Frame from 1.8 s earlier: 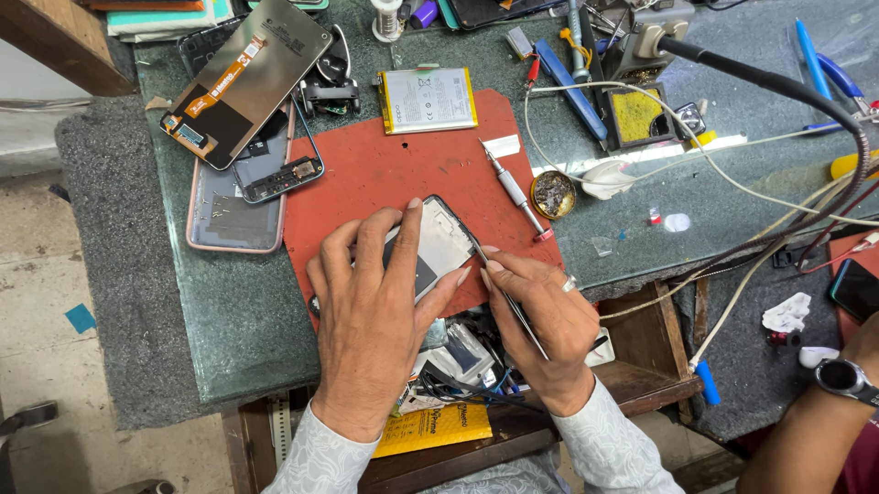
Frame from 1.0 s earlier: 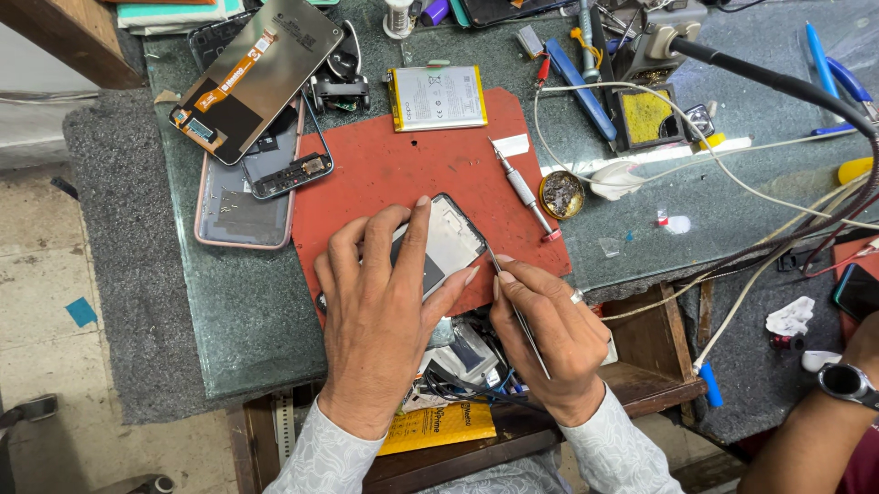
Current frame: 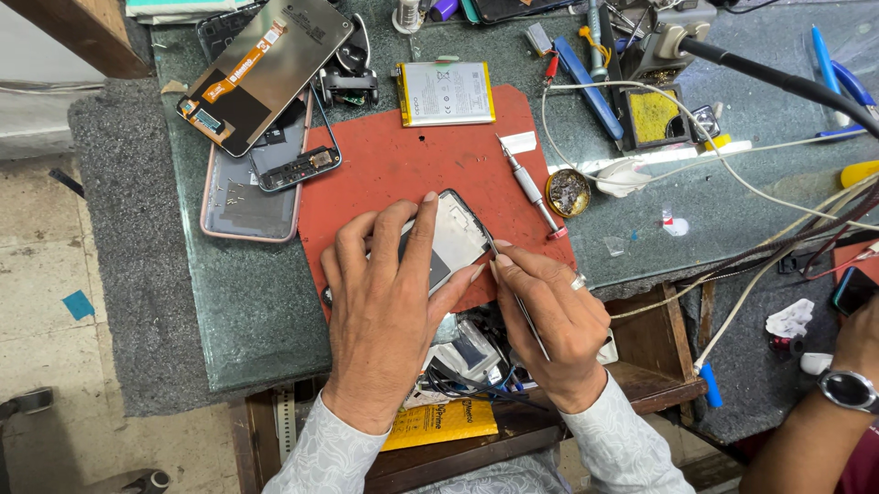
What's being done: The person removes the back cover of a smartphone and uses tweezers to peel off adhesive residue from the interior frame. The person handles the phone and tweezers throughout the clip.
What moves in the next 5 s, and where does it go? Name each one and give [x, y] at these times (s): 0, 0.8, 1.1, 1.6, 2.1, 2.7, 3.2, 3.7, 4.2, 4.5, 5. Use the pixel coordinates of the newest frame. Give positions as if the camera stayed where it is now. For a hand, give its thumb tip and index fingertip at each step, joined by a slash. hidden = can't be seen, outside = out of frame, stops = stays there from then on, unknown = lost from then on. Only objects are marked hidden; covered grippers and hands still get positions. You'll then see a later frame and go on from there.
metal tweezers: [518, 299] [523, 294] [532, 305] [536, 297] [530, 286] [514, 301] [519, 306] [525, 302] [529, 284] [523, 287] [522, 274]
right hand: [500, 273]/[502, 260] [502, 268]/[505, 260] [506, 271]/[512, 263] [510, 264]/[516, 258] [501, 258]/[507, 252] [498, 268]/[502, 260] [498, 270]/[502, 263] [499, 264]/[507, 261] [500, 254]/[505, 245] [497, 255]/[506, 249] [493, 246]/[498, 240]

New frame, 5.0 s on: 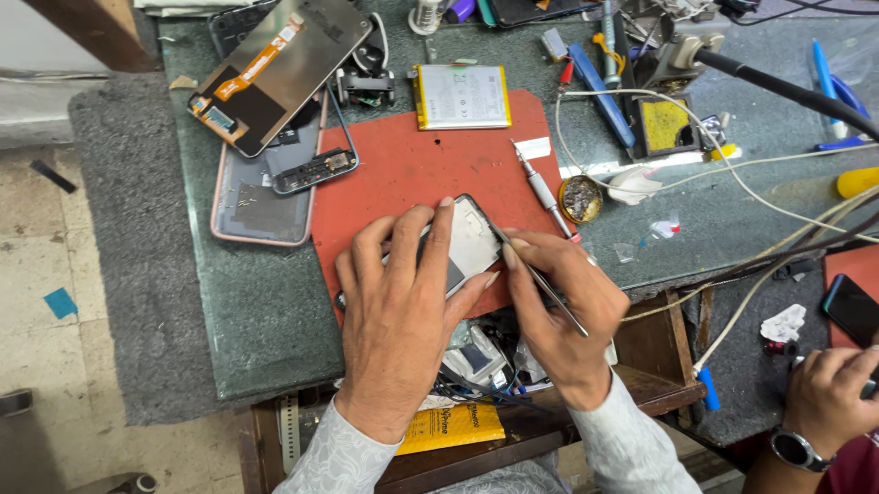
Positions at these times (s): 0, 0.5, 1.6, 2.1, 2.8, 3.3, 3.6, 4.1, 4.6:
metal tweezers: [540, 279] [530, 265] [547, 266] [542, 259] [531, 264] [522, 291] [519, 281] [535, 285] [541, 278]
right hand: [511, 250]/[517, 244] [504, 239]/[510, 233] [514, 235]/[523, 229] [511, 236]/[516, 225] [506, 239]/[512, 229] [498, 254]/[501, 239] [499, 253]/[498, 236] [505, 254]/[510, 245] [511, 248]/[519, 242]

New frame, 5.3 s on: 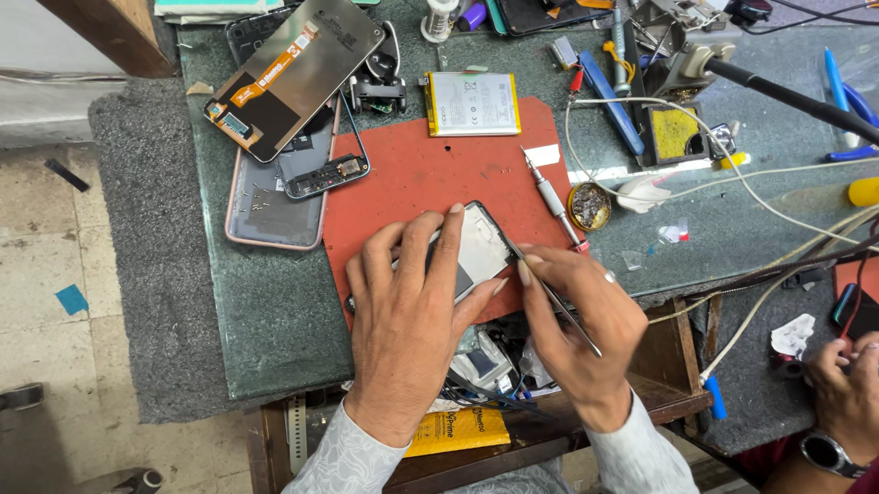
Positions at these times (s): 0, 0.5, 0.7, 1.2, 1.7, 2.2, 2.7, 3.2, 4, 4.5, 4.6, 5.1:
smartphone inner frame: [463, 263] [464, 265] [464, 265] [467, 264] [467, 269] [493, 275] [494, 271] [473, 270] [473, 270] [471, 270] [467, 269] [463, 267]
metal tweezers: [556, 301] [539, 261] [545, 248] [544, 246] [558, 250] [559, 249] [563, 255] [561, 256] [562, 249] [544, 254] [540, 253] [534, 259]
left hand: [498, 290]/[457, 212] [496, 291]/[456, 213] [499, 292]/[458, 212] [500, 293]/[458, 213] [498, 289]/[456, 205] [490, 235]/[488, 201] [469, 225]/[479, 210] [445, 204]/[445, 203] [444, 210]/[468, 185] [463, 235]/[461, 205] stops
right hand: [526, 265]/[530, 259] [508, 239]/[513, 223] [513, 234]/[511, 217] [508, 237]/[505, 225] [521, 235]/[521, 228] [523, 237]/[520, 228] [529, 240]/[527, 230] [525, 238]/[527, 231] [528, 235]/[531, 230] [511, 239]/[512, 224] [509, 238]/[514, 222] [507, 245]/[506, 231]

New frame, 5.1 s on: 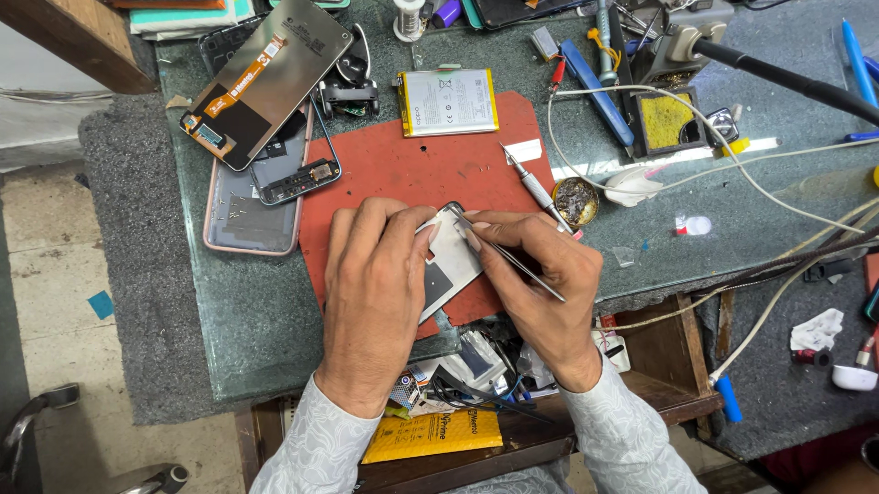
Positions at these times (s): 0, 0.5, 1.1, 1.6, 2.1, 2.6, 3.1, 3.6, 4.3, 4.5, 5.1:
smartphone inner frame: [433, 269] [433, 270] [441, 270] [453, 273] [443, 274] [409, 284] [424, 277] stops
metal tweezers: [511, 258] [516, 252] [522, 256] [534, 259] [522, 259] [517, 261] [513, 261] [504, 267] [508, 263] stops
left hand: [430, 235]/[429, 211] [429, 236]/[429, 212] [440, 242]/[434, 209] [435, 240]/[444, 212] [439, 239]/[436, 227] [286, 277]/[272, 297] [462, 301]/[410, 235] stops
right hand: [484, 244]/[481, 231] [481, 240]/[484, 232] [485, 244]/[489, 236] [497, 243]/[503, 240] [487, 241]/[492, 233] [482, 242]/[485, 232] [480, 244]/[481, 236] [467, 255]/[469, 241] [475, 252]/[474, 239] [480, 244]/[480, 234] [474, 252]/[472, 239]

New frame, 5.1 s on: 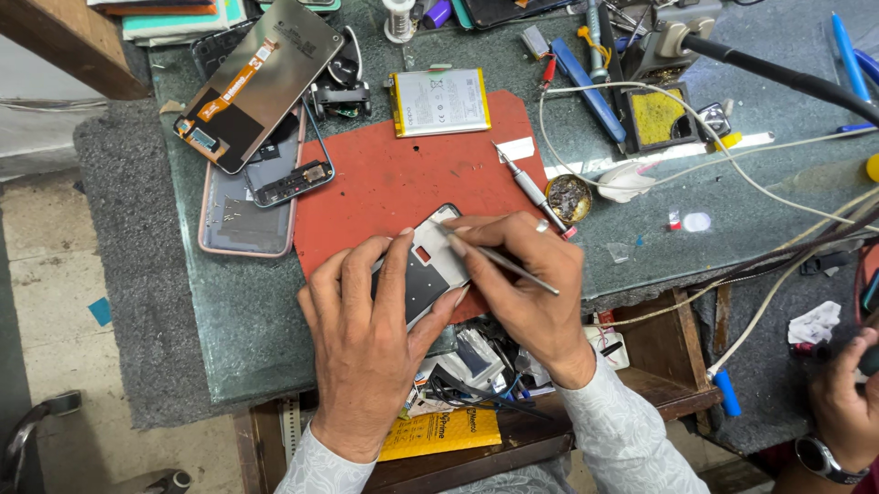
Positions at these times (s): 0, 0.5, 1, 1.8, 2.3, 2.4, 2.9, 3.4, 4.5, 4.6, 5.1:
metal tweezers: [501, 261] [501, 265] [498, 281] [495, 280] [494, 283] [490, 280] [491, 283] [492, 274] [486, 295] [474, 295] [459, 301]
left hand: [458, 302]/[404, 238] [456, 302]/[401, 239] [458, 304]/[404, 239] [461, 315]/[404, 238] [459, 315]/[404, 237] [458, 313]/[403, 237] [457, 312]/[403, 240] [456, 314]/[401, 239] [453, 314]/[381, 242] [449, 316]/[378, 242] [442, 325]/[361, 231]
right hand: [467, 252]/[464, 239] [470, 246]/[470, 237] [460, 256]/[464, 250] [460, 254]/[465, 246] [459, 254]/[462, 248] [461, 252]/[464, 243] [460, 250]/[464, 247] [466, 249]/[469, 240] [451, 265]/[452, 254] [441, 267]/[443, 262] [426, 273]/[428, 271]

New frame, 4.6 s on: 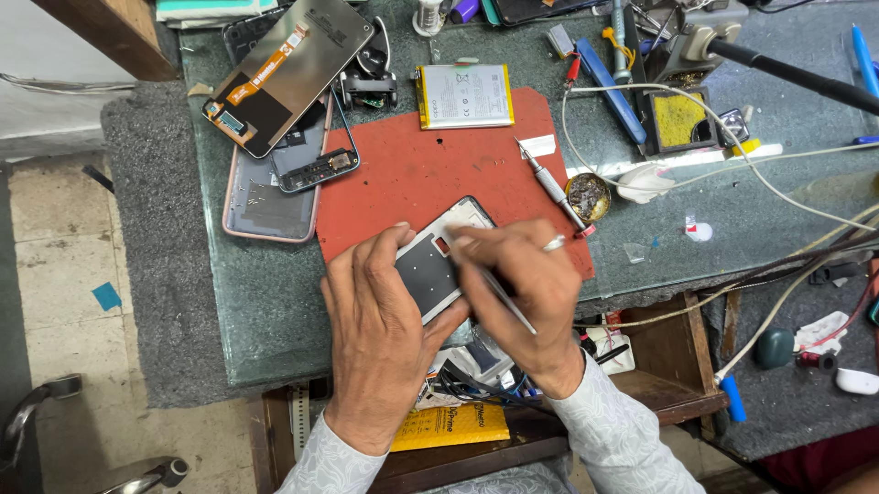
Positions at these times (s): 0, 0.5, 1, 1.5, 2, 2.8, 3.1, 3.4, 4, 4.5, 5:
metal tweezers: [494, 285] [480, 291] [474, 294] [442, 320] [432, 326] [519, 296] [500, 291] [490, 294] stops
left hand: [466, 307]/[402, 229] [459, 316]/[386, 217] [454, 316]/[378, 211] [428, 336]/[337, 244] [423, 345]/[330, 243] [382, 308]/[318, 231] [372, 286]/[332, 212] [369, 280]/[342, 230] [315, 288]/[282, 278] [363, 277]/[348, 267] [391, 258]/[347, 266]
right hand: [462, 257]/[466, 251] [448, 262]/[450, 259] [440, 271]/[443, 263] [411, 298]/[415, 289] [401, 305]/[401, 299] [473, 254]/[470, 234] [465, 264]/[452, 236] [454, 270]/[450, 243] [455, 271]/[449, 244] [437, 295]/[449, 246] [440, 293]/[451, 245]

